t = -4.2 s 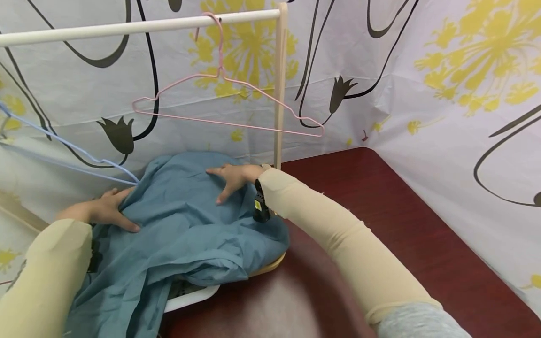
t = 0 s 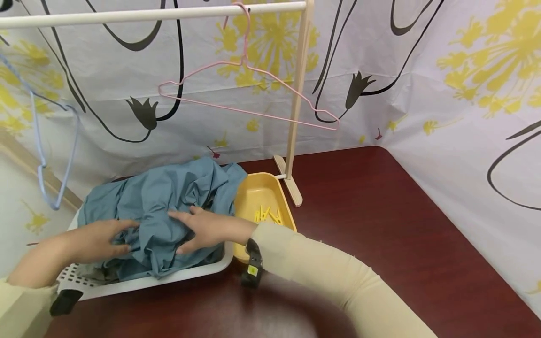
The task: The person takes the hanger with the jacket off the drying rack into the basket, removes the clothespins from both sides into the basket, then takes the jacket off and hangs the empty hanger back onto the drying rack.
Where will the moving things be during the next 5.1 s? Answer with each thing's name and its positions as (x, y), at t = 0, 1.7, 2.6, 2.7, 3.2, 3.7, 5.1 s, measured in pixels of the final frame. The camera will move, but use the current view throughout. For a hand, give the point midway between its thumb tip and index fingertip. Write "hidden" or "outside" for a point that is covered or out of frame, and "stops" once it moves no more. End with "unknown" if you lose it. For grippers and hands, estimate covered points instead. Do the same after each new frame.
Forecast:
blue-gray jacket: hidden (177, 222) (177, 211) (177, 211) (165, 192) (145, 214) (157, 239)

